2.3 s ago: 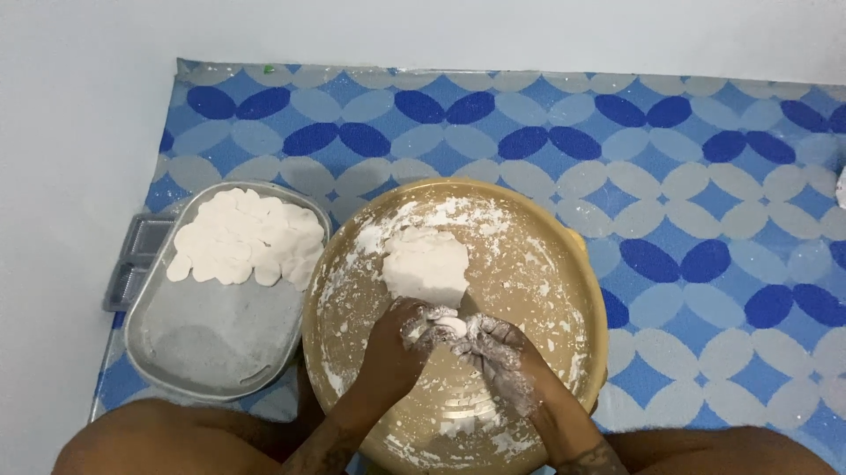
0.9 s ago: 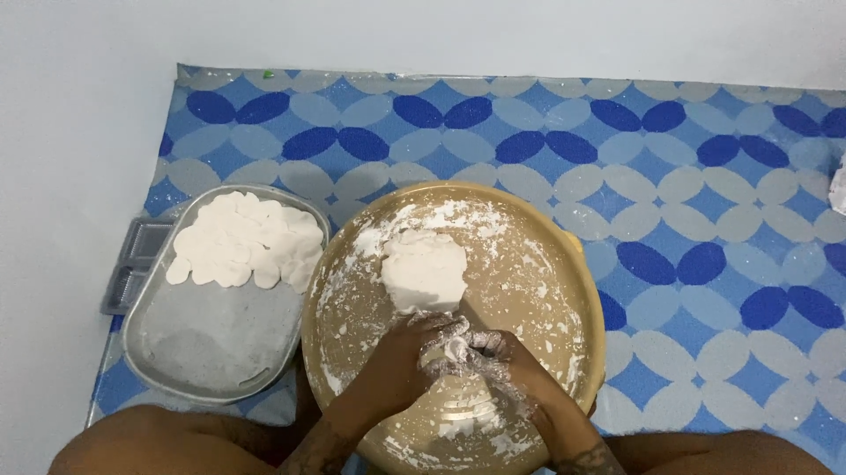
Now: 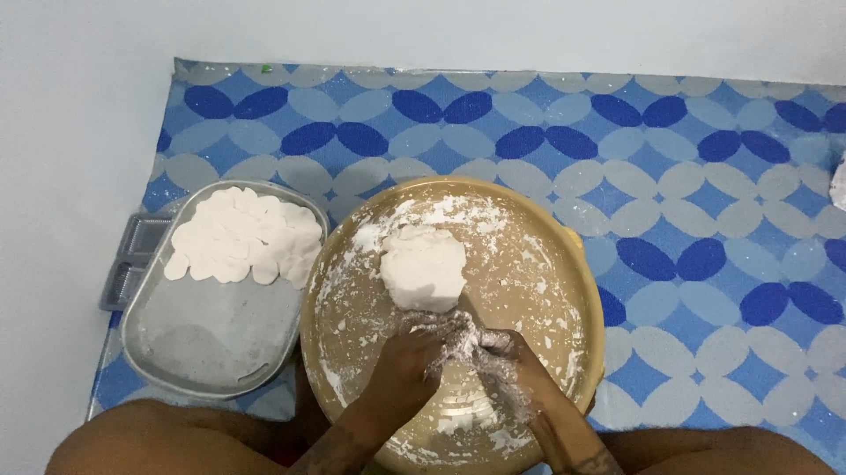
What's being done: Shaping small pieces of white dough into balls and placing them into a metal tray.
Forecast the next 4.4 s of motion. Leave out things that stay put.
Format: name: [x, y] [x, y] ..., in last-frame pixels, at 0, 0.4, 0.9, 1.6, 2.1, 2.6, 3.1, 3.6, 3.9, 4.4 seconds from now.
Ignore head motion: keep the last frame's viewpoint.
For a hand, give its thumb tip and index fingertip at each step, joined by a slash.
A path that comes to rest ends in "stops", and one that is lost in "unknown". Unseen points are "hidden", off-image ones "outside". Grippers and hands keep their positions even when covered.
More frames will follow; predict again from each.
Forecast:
left hand: [427, 371]/[449, 354] [431, 363]/[458, 320] [436, 361]/[439, 337] [441, 362]/[458, 331] [430, 356]/[450, 321] [435, 361]/[461, 319] [443, 362]/[458, 326] [421, 365]/[448, 332] [425, 356]/[441, 331] [440, 355]/[455, 314]
right hand: [479, 361]/[489, 340] [490, 337]/[482, 332] [468, 364]/[463, 347] [483, 350]/[481, 336] [480, 341]/[464, 334] [468, 347]/[475, 336] [466, 355]/[474, 340] [453, 355]/[451, 317] [455, 347]/[453, 329] [454, 356]/[447, 357]

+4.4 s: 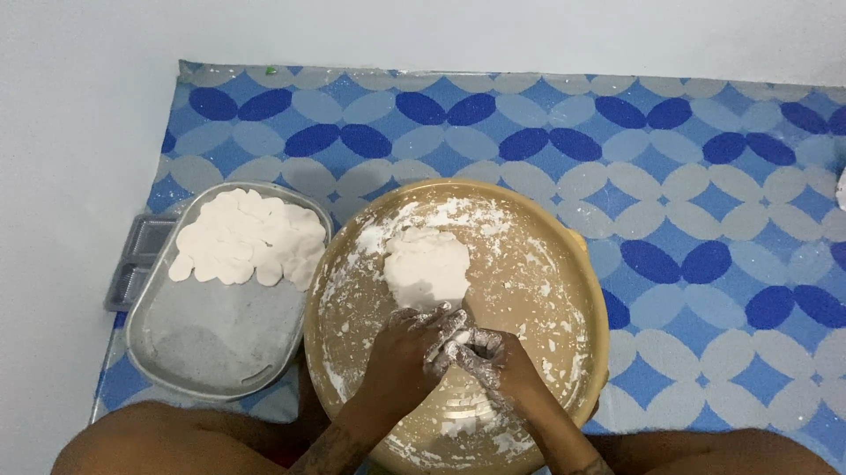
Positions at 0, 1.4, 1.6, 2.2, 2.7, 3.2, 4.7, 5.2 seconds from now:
small piece of white dough: [456, 343] [454, 345] [456, 343] [460, 351] [461, 354] [457, 337] [457, 301] [463, 295]
left hand: [442, 356]/[457, 315] [447, 368]/[450, 325] [443, 375]/[457, 321] [438, 372]/[457, 342] [443, 377]/[467, 345] [434, 369]/[452, 320] [454, 312]/[454, 299] [441, 323]/[433, 300]
right hand: [456, 357]/[449, 357] [484, 359]/[478, 339] [485, 347]/[477, 334] [490, 354]/[473, 343] [474, 365]/[478, 345] [470, 356]/[460, 335] [485, 307]/[475, 310] [486, 303]/[483, 303]

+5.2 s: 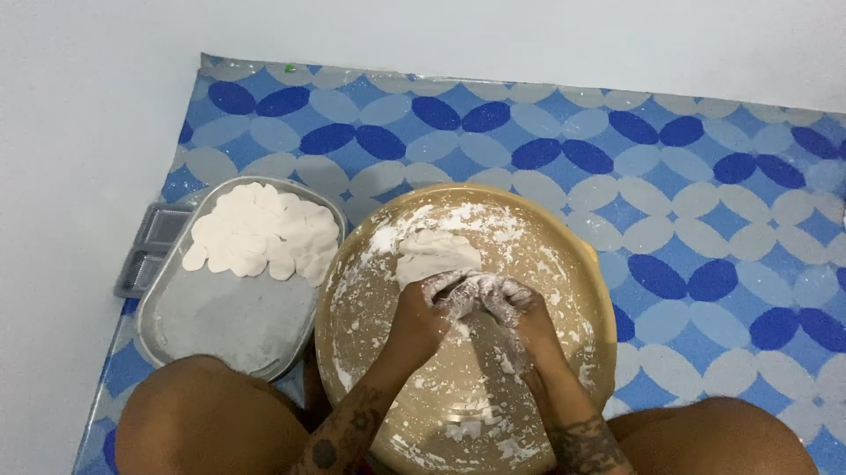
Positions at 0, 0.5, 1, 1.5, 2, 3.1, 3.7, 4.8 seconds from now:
left hand: [451, 316]/[444, 294] [451, 303]/[454, 298] [467, 302]/[457, 292] [482, 310]/[470, 297] [471, 291]/[464, 279] [449, 298]/[448, 290] [458, 307]/[459, 298] [448, 302]/[452, 297]
right hand: [495, 299]/[491, 299] [480, 303]/[476, 293] [490, 289]/[478, 285] [478, 321]/[476, 314] [508, 298]/[494, 301] [486, 294]/[478, 281] [481, 303]/[479, 303] [480, 305]/[477, 302]

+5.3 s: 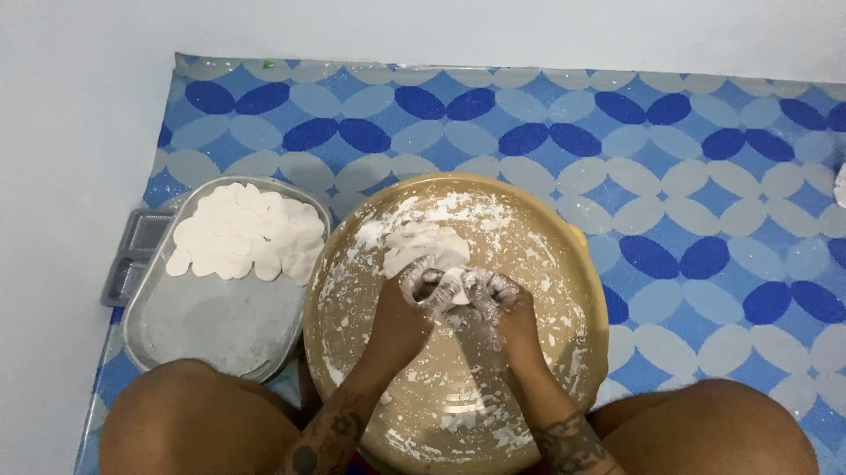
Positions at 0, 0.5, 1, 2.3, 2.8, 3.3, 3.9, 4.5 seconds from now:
left hand: [453, 283]/[453, 288] [432, 310]/[433, 279] [448, 294]/[438, 268] [441, 292]/[428, 274] [444, 296]/[430, 272] [443, 305]/[431, 280] [443, 304]/[437, 280] [430, 311]/[435, 292]
right hand: [476, 293]/[471, 291] [464, 301]/[460, 287] [471, 290]/[464, 284] [468, 294]/[475, 266] [465, 310]/[472, 277] [468, 310]/[469, 287] [485, 299]/[481, 286] [476, 298]/[477, 277]

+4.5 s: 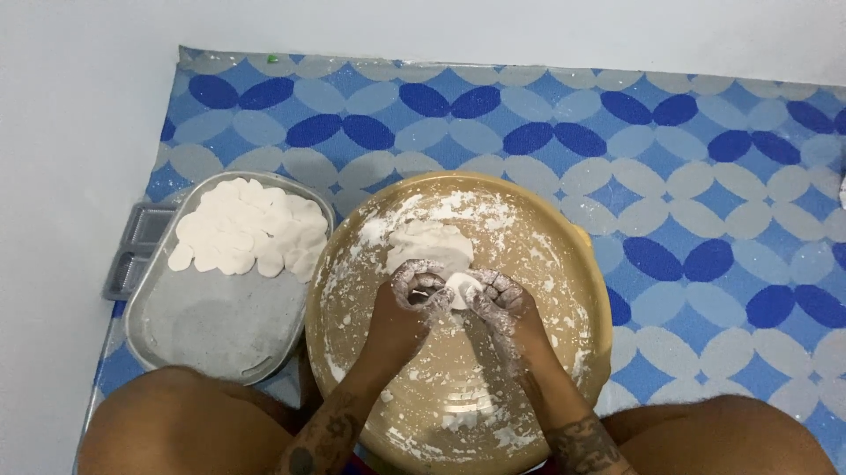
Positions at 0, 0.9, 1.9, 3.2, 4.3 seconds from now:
small piece of white dough: [463, 290] [458, 287] [458, 287] [452, 295] [417, 300]
left hand: [433, 310]/[438, 291] [437, 309]/[442, 291] [442, 294]/[442, 282] [442, 310]/[436, 284] [372, 261]/[427, 257]
right hand: [479, 298]/[479, 276] [482, 299]/[474, 282] [477, 293]/[482, 262] [471, 302]/[468, 295] [441, 361]/[439, 306]

